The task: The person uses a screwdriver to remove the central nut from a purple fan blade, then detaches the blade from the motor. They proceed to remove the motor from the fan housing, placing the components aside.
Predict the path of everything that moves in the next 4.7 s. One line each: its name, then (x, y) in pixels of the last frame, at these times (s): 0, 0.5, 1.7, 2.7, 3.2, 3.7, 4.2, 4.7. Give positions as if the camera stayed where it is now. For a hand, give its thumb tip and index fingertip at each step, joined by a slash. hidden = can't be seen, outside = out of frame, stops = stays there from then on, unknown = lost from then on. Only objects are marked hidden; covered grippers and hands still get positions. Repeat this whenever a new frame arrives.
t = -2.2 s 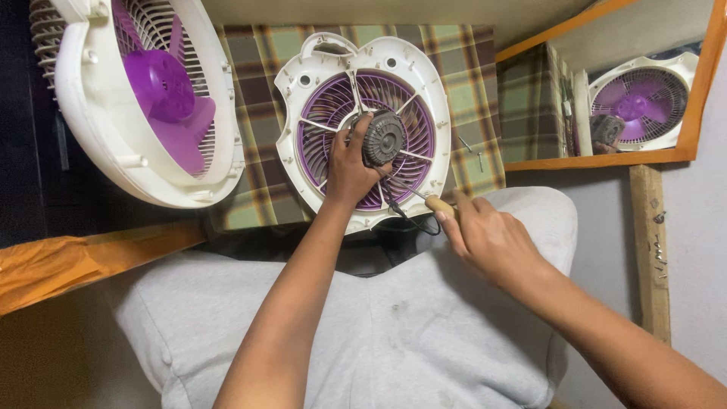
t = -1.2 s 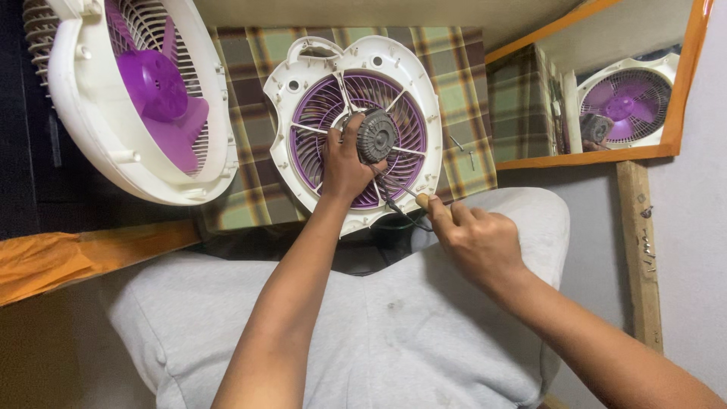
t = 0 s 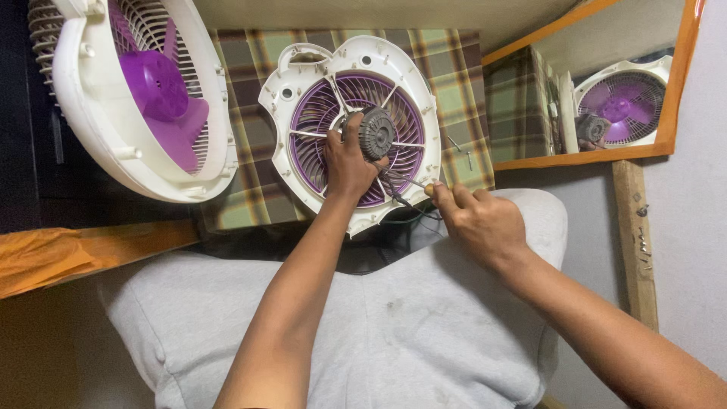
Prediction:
wooden-handled screwdriver: (434, 192) (436, 193) (435, 195) (426, 207) (422, 213) (424, 210) (426, 204) (427, 211)
left hand: (387, 162)/(359, 115) (385, 160)/(358, 114) (381, 159)/(356, 114) (381, 163)/(358, 113) (383, 166)/(356, 118) (383, 164)/(356, 117) (383, 161)/(357, 111) (377, 141)/(348, 115)
right hand: (438, 202)/(440, 184) (436, 200)/(439, 190) (431, 195)/(435, 191) (424, 203)/(418, 220) (411, 211)/(430, 223) (412, 211)/(433, 222) (414, 204)/(430, 215) (421, 206)/(424, 227)

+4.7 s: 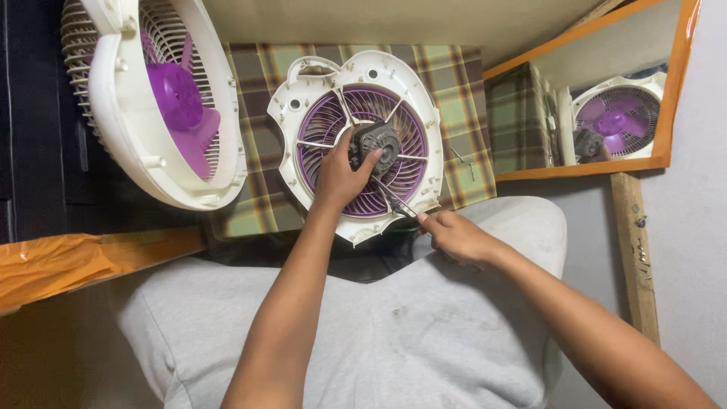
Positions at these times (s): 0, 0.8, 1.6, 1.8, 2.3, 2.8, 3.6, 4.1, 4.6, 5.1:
wooden-handled screwdriver: (427, 220) (406, 228) (413, 223) (423, 216) (432, 218) (469, 201) (481, 162) (492, 157) (492, 156) (469, 188)
gray metal fan motor: (375, 149) (375, 145) (377, 146) (375, 144) (374, 147) (370, 147) (360, 150) (358, 150) (366, 151) (366, 153)
left hand: (379, 152)/(351, 127) (389, 145)/(364, 129) (391, 142)/(360, 124) (389, 137)/(358, 126) (389, 138)/(357, 132) (382, 148)/(354, 129) (360, 160)/(333, 140) (393, 178)/(358, 117) (380, 174)/(360, 127) (366, 154)/(354, 137)
right hand: (422, 216)/(425, 236) (404, 224)/(408, 249) (406, 218)/(422, 231) (415, 221)/(435, 225) (424, 217)/(428, 223) (475, 192)/(455, 184) (502, 150)/(484, 149) (526, 142)/(498, 146) (526, 141)/(496, 145) (479, 149)/(467, 166)

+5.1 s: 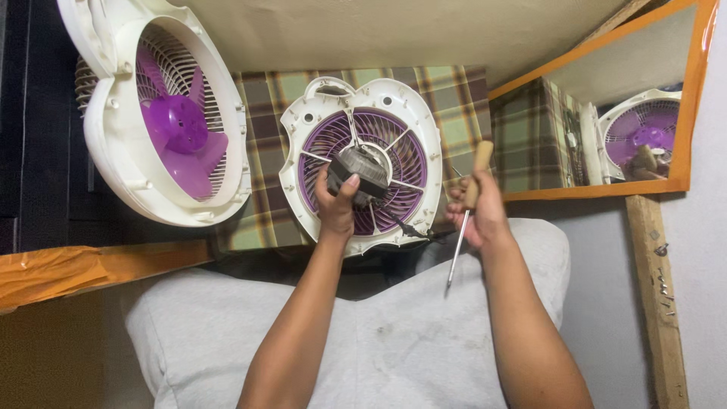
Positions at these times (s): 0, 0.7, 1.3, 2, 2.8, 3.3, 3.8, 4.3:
wooden-handled screwdriver: (468, 207) (415, 218) (426, 211) (425, 210) (427, 209) (486, 180) (494, 166) (468, 179)
gray metal fan motor: (358, 175) (370, 187) (370, 193) (364, 195) (360, 198) (358, 198) (370, 204) (383, 207)
left hand: (355, 177)/(348, 159) (377, 210)/(355, 164) (389, 226)/(360, 161) (366, 217)/(358, 172) (341, 209)/(372, 189) (380, 226)/(346, 170) (390, 227)/(354, 174) (400, 231)/(367, 180)
right hand: (478, 167)/(465, 184) (396, 198)/(397, 202) (393, 213)/(418, 193) (396, 203)/(418, 195) (414, 189)/(419, 193) (509, 156)/(494, 163) (501, 164)/(510, 151) (472, 178)/(485, 166)

